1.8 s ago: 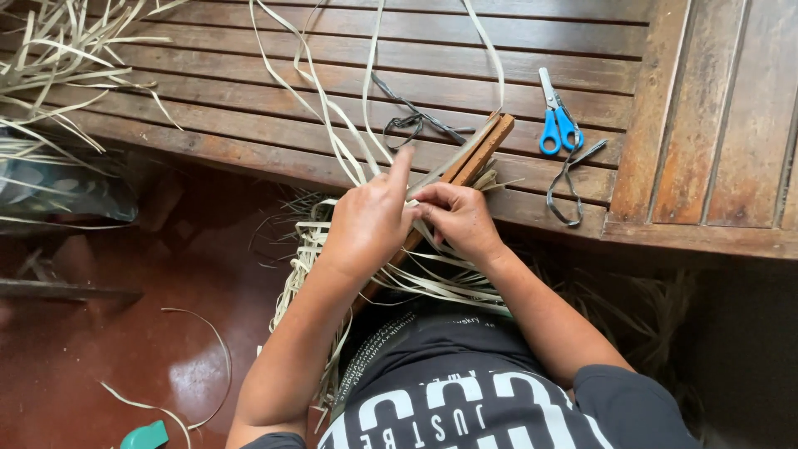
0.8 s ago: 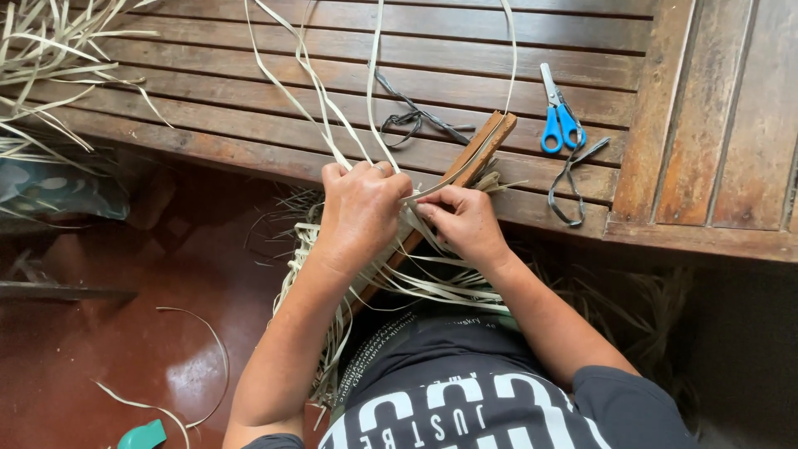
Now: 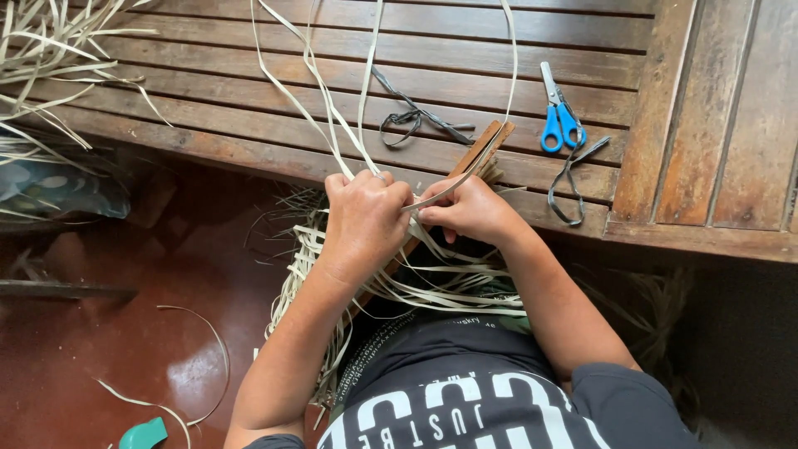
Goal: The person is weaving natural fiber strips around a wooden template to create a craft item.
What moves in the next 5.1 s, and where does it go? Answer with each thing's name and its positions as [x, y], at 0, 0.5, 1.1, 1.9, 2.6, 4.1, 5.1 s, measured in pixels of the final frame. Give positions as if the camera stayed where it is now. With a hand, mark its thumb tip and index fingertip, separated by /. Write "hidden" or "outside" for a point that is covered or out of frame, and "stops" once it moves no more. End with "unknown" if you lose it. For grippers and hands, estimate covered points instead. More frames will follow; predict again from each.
woven fiber strips on wooden template: [380, 256] [379, 257] [369, 251] [376, 258] [375, 263] [366, 264] [355, 269]
left hand: [406, 211]/[402, 210] [398, 218]/[399, 230] [190, 233]/[215, 246] [406, 213]/[396, 223] [413, 218]/[401, 225] [411, 221]/[402, 234] [355, 222]/[340, 227]
right hand: [422, 216]/[416, 215] [414, 216]/[416, 219] [412, 208]/[411, 215] [428, 206]/[424, 205] [416, 229]/[417, 231] [446, 153]/[423, 127] [405, 220]/[406, 225]

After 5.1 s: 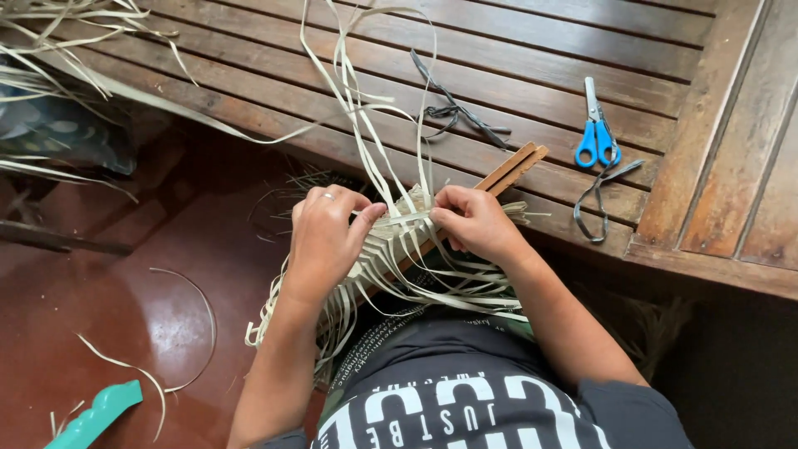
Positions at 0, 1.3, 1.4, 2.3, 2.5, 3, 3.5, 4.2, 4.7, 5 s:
woven fiber strips on wooden template: [378, 256] [374, 255] [374, 256] [371, 262] [370, 261] stops
left hand: [386, 208]/[368, 212] [371, 198]/[360, 201] [377, 217]/[371, 220] [377, 234]/[376, 225] [368, 224]/[372, 221] [399, 250]/[406, 234] [416, 251]/[401, 200] [227, 261]/[130, 256] [371, 226]/[375, 227] [383, 222]/[378, 227]
right hand: [432, 214]/[432, 219] [433, 219]/[436, 222] [431, 219]/[435, 221] [421, 221]/[423, 224] [413, 224]/[422, 225] [416, 216]/[418, 219] [418, 213]/[422, 216] [410, 216]/[413, 218] [408, 220]/[406, 218] [407, 221]/[404, 221]

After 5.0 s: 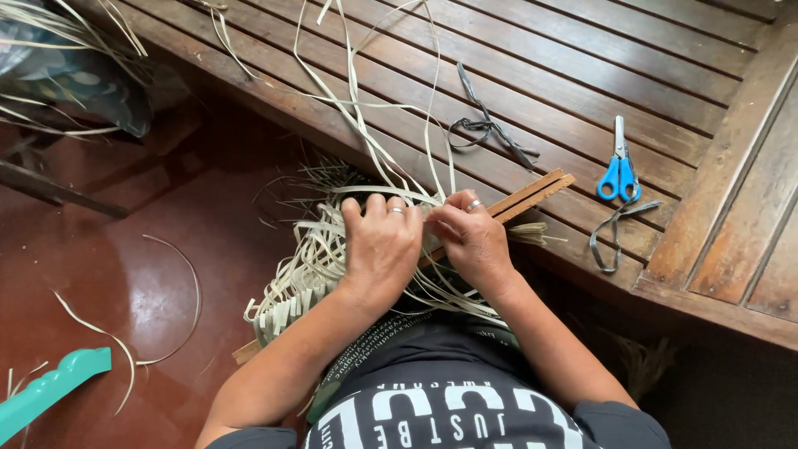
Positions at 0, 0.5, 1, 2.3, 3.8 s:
woven fiber strips on wooden template: [384, 259] [381, 257] [387, 256] [385, 260] [383, 211]
left hand: [409, 220]/[404, 225] [264, 180]/[267, 170] [416, 228]/[410, 228] [408, 247]/[405, 242] [406, 214]/[405, 220]
right hand: [431, 223]/[429, 222] [430, 225]/[426, 228] [436, 212]/[426, 204] [473, 256]/[473, 255] [412, 193]/[410, 191]

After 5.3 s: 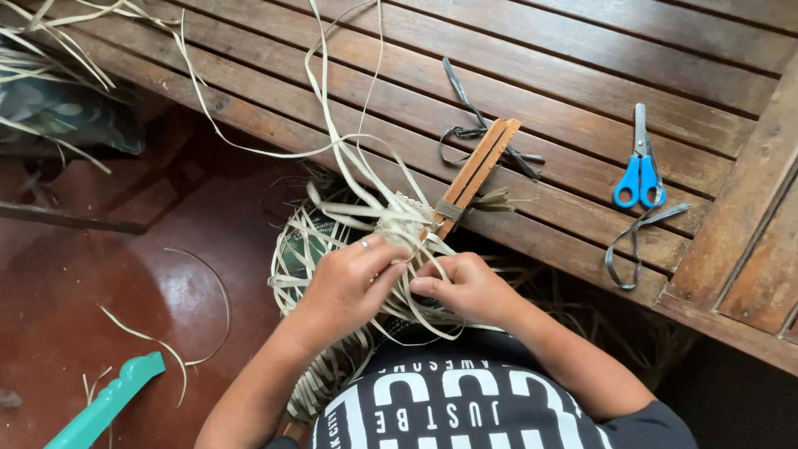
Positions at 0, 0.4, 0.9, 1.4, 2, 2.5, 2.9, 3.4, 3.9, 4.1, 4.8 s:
left hand: [396, 265]/[406, 265] [404, 262]/[401, 258] [414, 260]/[406, 274] [413, 262]/[408, 270] [411, 257]/[412, 255] [413, 254]/[412, 256] [422, 251]/[417, 253] [420, 251]/[411, 257] [419, 254]/[421, 249] [422, 246]/[417, 249] [414, 242]/[410, 251]
right hand: [413, 283]/[415, 287] [413, 296]/[423, 301] [438, 274]/[436, 275] [403, 237]/[417, 240] [435, 322]/[455, 317] [424, 263]/[429, 267] [445, 260]/[460, 240] [415, 223]/[419, 229] [449, 303]/[462, 296] [445, 262]/[457, 261] [439, 258]/[443, 251]

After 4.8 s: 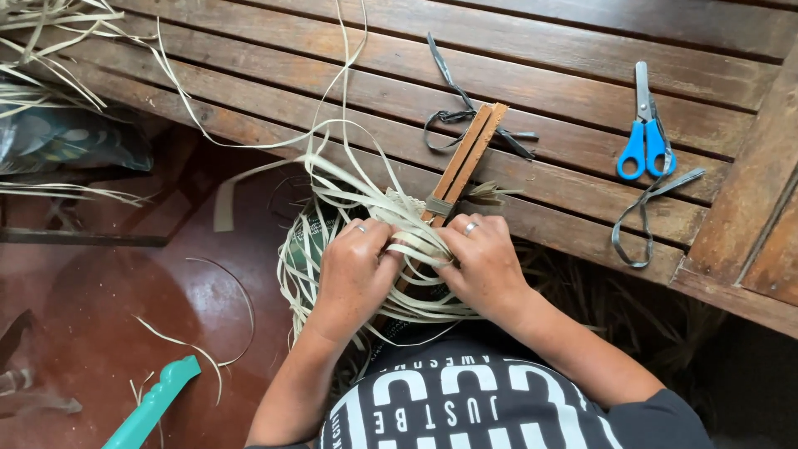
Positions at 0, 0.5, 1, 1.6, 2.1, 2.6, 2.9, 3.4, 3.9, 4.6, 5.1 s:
left hand: [399, 241]/[397, 249] [411, 254]/[410, 256] [400, 250]/[411, 242] [258, 127]/[262, 114] [426, 259]/[399, 256] [420, 249]/[410, 250] [414, 240]/[401, 248] [406, 236]/[405, 234] [200, 150]/[167, 167] [398, 218]/[390, 211] unknown
right hand: [429, 253]/[433, 246] [427, 244]/[427, 249] [533, 282]/[603, 199] [493, 305]/[493, 300] [431, 247]/[430, 245] [448, 256]/[451, 266] [435, 240]/[432, 240] [424, 218]/[412, 224] [412, 233]/[412, 235] stops

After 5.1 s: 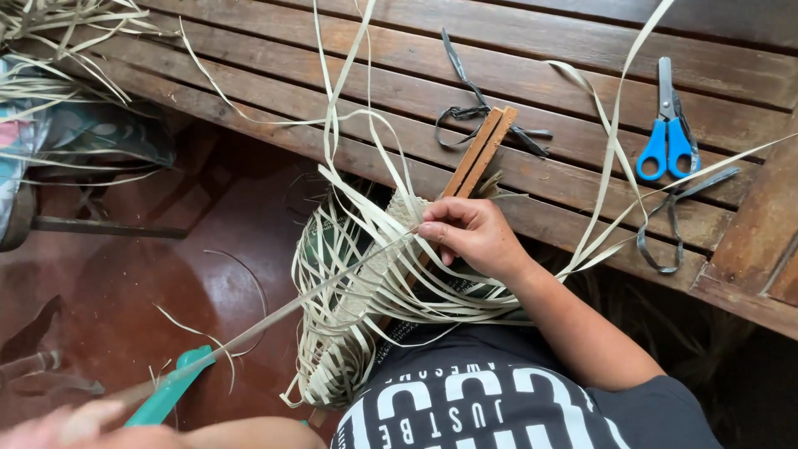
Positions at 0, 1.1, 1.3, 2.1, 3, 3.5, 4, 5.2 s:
right hand: [421, 229]/[420, 227] [433, 239]/[434, 230] [437, 240]/[435, 235] [411, 208]/[415, 204] [404, 205]/[407, 199] [410, 202]/[405, 194] [411, 236]/[421, 229] [418, 242]/[416, 224]

